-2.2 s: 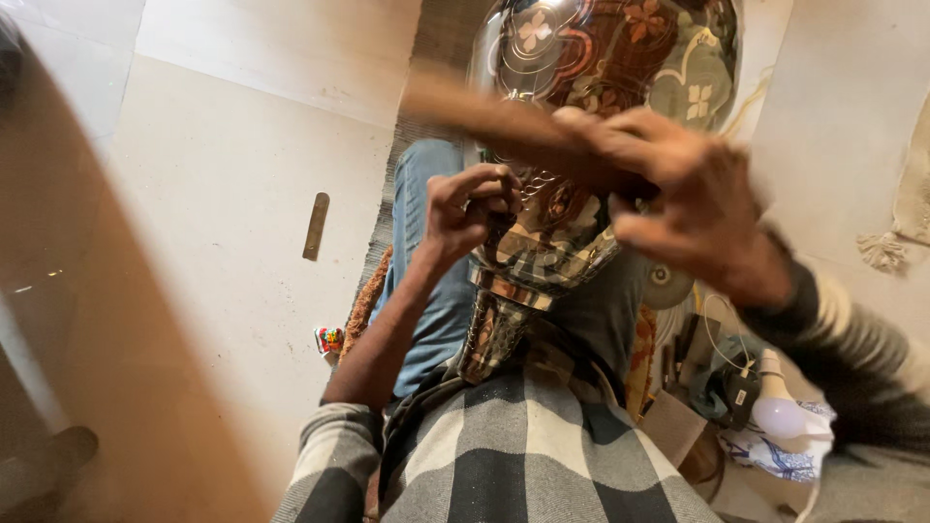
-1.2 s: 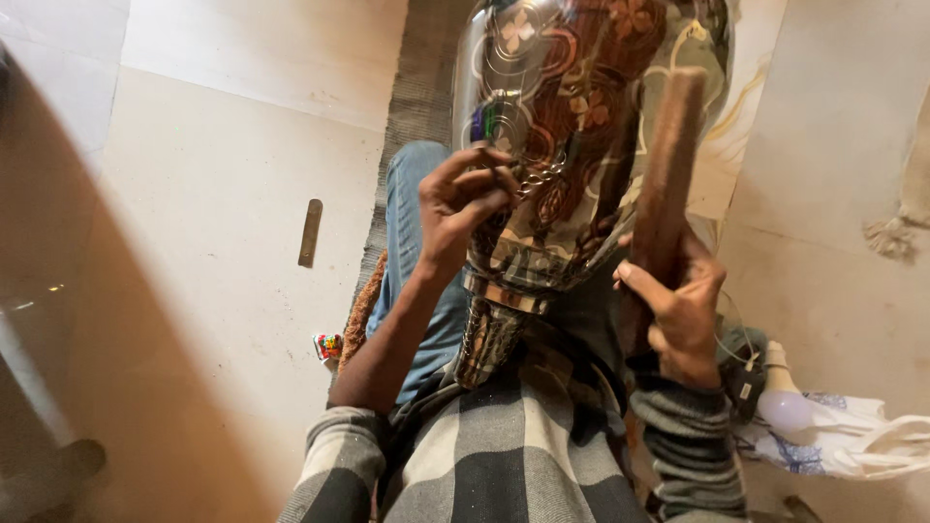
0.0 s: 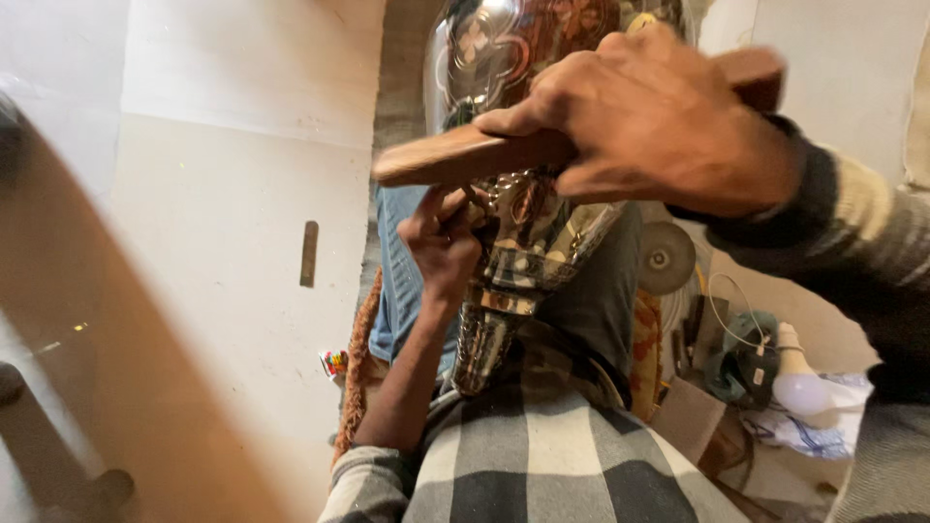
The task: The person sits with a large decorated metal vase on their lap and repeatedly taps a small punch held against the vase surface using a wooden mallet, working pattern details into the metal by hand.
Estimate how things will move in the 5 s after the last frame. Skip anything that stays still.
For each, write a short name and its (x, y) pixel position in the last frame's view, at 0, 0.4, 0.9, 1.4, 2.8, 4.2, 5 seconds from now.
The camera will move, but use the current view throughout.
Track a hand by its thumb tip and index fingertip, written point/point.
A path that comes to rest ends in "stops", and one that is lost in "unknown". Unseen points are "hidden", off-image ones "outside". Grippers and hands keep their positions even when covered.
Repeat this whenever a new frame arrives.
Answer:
wooden mallet stick: (578, 122) (522, 116) (507, 91) (584, 157) (604, 342) (553, 136) (503, 124)
small metal punch: (475, 199) (476, 185) (479, 185) (488, 200) (537, 261) (471, 204) (464, 198)
left hand: (461, 205)/(469, 174) (466, 202)/(474, 165) (464, 206)/(476, 169) (472, 200)/(484, 171) (511, 238)/(543, 250) (467, 221)/(466, 185) (471, 210)/(463, 185)
right hand: (540, 155)/(476, 55) (565, 159)/(490, 79) (561, 155)/(499, 79) (603, 180)/(526, 114) (605, 367)/(627, 329) (580, 186)/(501, 113) (531, 167)/(448, 107)

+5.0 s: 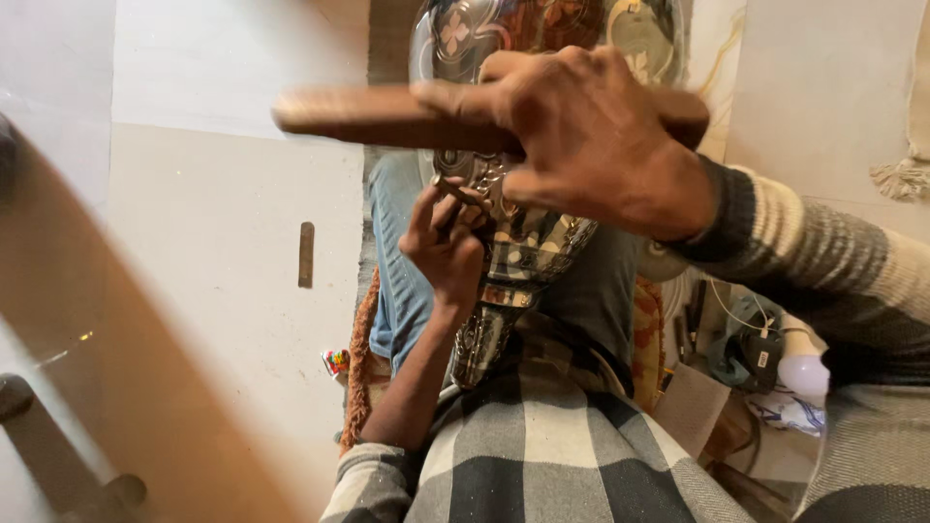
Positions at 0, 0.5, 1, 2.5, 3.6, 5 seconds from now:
wooden mallet stick: (491, 118) (561, 139) (575, 159) (548, 221) (628, 224) (634, 77)
small metal punch: (458, 193) (474, 205) (498, 192) (472, 195) (508, 188) (421, 175)
left hand: (466, 204)/(455, 180) (460, 214)/(462, 180) (474, 199)/(493, 181) (460, 206)/(466, 173) (480, 203)/(509, 201) (444, 190)/(422, 161)
right hand: (521, 160)/(435, 103) (529, 177)/(452, 120) (619, 187)/(558, 141) (569, 263)/(568, 199) (633, 264)/(629, 203) (626, 137)/(617, 79)

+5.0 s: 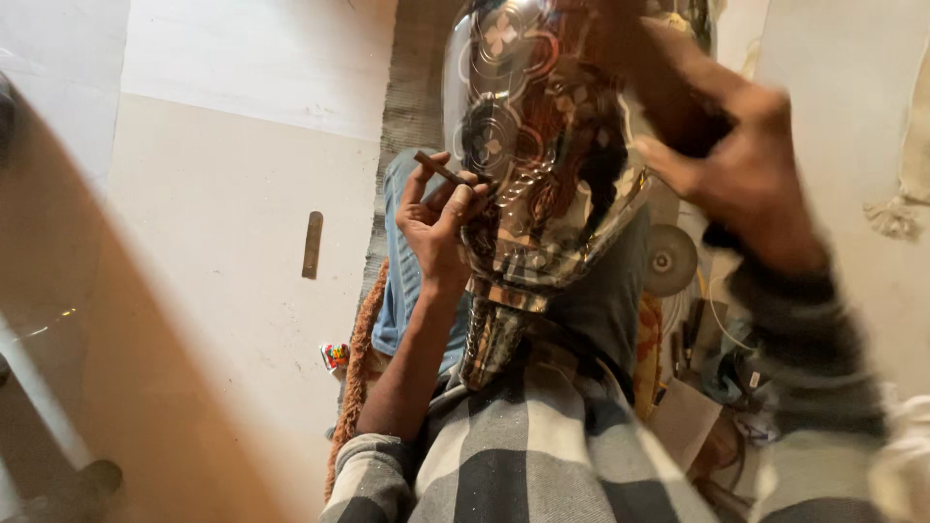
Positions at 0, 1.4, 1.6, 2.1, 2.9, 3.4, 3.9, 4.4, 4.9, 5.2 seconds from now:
wooden mallet stick: (671, 90) (641, 49) (578, 22) (623, 55) (672, 160) (639, 256) (649, 193) (646, 43) (610, 79) (581, 69)
small metal punch: (443, 171) (523, 120) (527, 118) (524, 112) (563, 124) (566, 102) (542, 108) (524, 117) (514, 140) (505, 136)
left hand: (466, 188)/(446, 157) (511, 156)/(519, 96) (517, 145)/(526, 100) (517, 155)/(524, 100) (547, 151)/(583, 124) (537, 135)/(571, 106) (521, 136)/(545, 93) (515, 147)/(535, 103) (504, 152)/(509, 118) (496, 164)/(496, 115)
right hand: (658, 149)/(655, 91) (646, 98)/(591, 23) (627, 75)/(584, 19) (648, 100)/(590, 26) (699, 207)/(715, 121) (616, 301)/(635, 264) (646, 249)/(668, 186) (670, 107)/(625, 22) (606, 105)/(534, 26) (599, 111)/(528, 33)

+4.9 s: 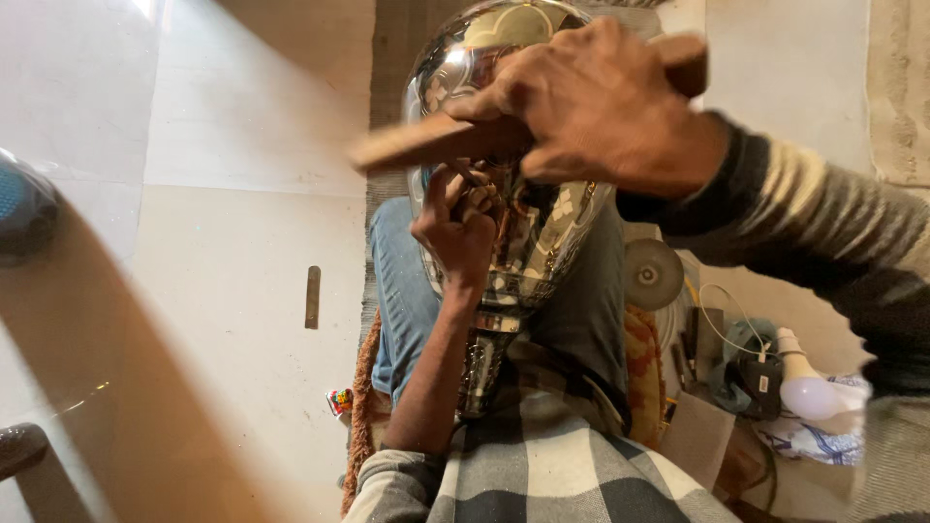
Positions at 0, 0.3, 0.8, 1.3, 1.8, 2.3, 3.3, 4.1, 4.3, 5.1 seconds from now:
wooden mallet stick: (526, 113) (502, 109) (525, 98) (611, 178) (614, 188) (570, 116) (552, 116) (623, 215) (641, 221) (622, 250)
small metal punch: (469, 176) (461, 174) (486, 166) (508, 160) (505, 172) (491, 170) (488, 164) (502, 180) (516, 187) (468, 176)
left hand: (463, 188)/(460, 158) (458, 199)/(448, 157) (472, 180)/(479, 149) (486, 183)/(507, 152) (487, 180)/(507, 160) (471, 183)/(484, 152) (473, 186)/(481, 150) (491, 186)/(511, 173) (493, 190)/(518, 179) (475, 197)/(474, 161)
right hand: (530, 135)/(451, 81) (526, 141)/(449, 87) (594, 156)/(528, 82) (616, 241)/(625, 170) (640, 220)/(629, 149) (621, 186)/(568, 99) (557, 181)/(545, 94) (651, 244)/(637, 164) (651, 264)/(648, 187) (593, 307)/(605, 273)

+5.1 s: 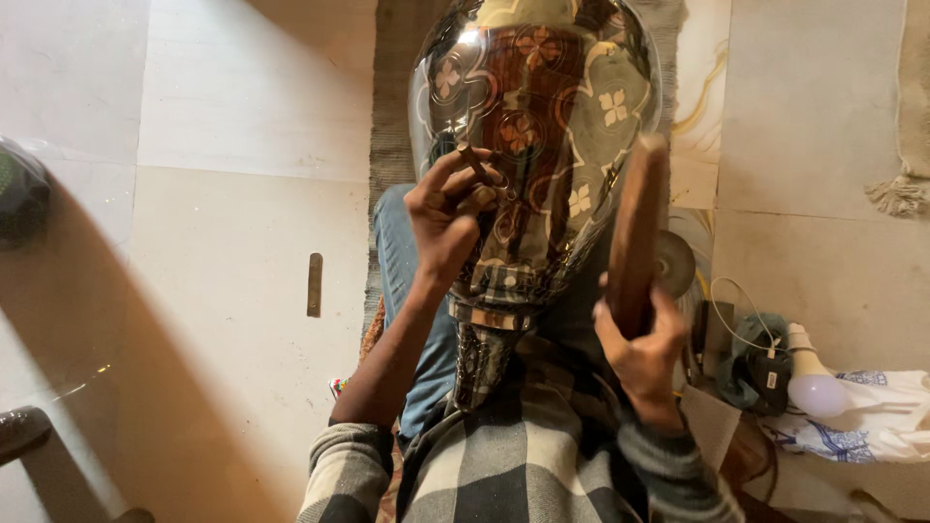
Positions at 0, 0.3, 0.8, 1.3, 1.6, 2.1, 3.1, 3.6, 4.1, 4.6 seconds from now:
wooden mallet stick: (635, 247) (575, 177) (612, 153) (642, 162) (639, 199) (638, 241) (615, 244) (654, 198) (640, 149) (581, 111)
small metal punch: (477, 167) (480, 174) (490, 183) (519, 174) (520, 177) (524, 179) (522, 177) (519, 172) (496, 174) (463, 178)
left hand: (483, 189)/(484, 152) (469, 186)/(472, 147) (479, 177)/(491, 147) (492, 185)/(517, 159) (491, 179)/(517, 163) (508, 194)/(526, 182) (500, 183)/(522, 165) (495, 186)/(519, 166) (475, 180)/(488, 155) (462, 212)/(445, 161)
right hand: (602, 305)/(616, 270) (604, 235)/(598, 158) (618, 172)/(562, 106) (647, 211)/(636, 149) (667, 245)/(669, 171) (653, 278)/(662, 216) (620, 292)/(634, 238) (667, 236)/(643, 161) (665, 180)/(611, 107) (596, 156)/(511, 93)

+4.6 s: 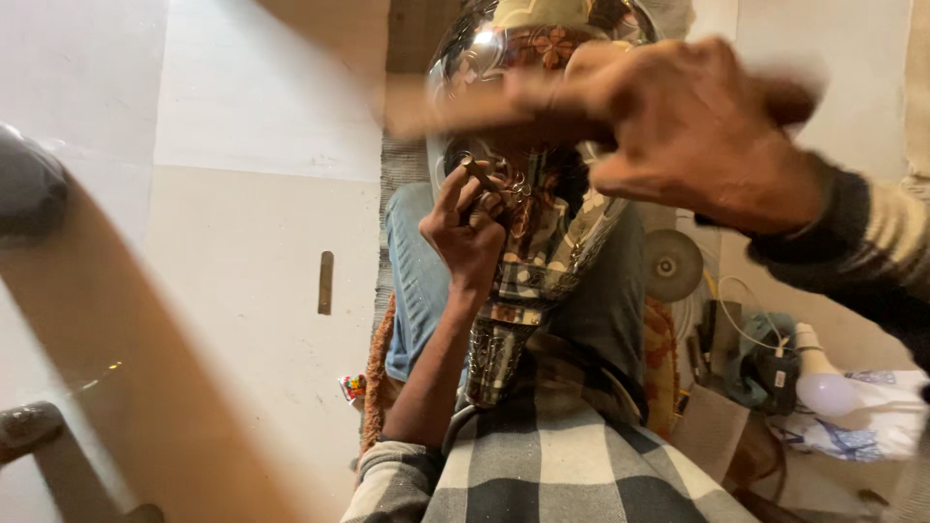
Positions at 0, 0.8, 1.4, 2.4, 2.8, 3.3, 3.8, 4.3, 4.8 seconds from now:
wooden mallet stick: (599, 106) (656, 129) (672, 248) (675, 207) (648, 144) (630, 114) (554, 108) (560, 114) (588, 114)
small metal punch: (478, 174) (516, 174) (554, 196) (528, 178) (513, 177) (479, 184) (464, 194) (469, 189) (492, 181)
left hand: (476, 208)/(461, 157) (494, 184)/(514, 158) (516, 198)/(549, 189) (506, 181)/(529, 164) (488, 184)/(511, 157) (470, 202)/(475, 164) (475, 203)/(463, 175) (472, 208)/(465, 169) (482, 196)/(495, 167)
right hand: (612, 150)/(529, 88) (673, 207)/(646, 121) (664, 291)/(673, 234) (659, 260)/(668, 187) (675, 227)/(647, 154) (607, 136)/(538, 75) (559, 147)/(476, 75) (576, 149)/(487, 83) (635, 166)/(569, 110)

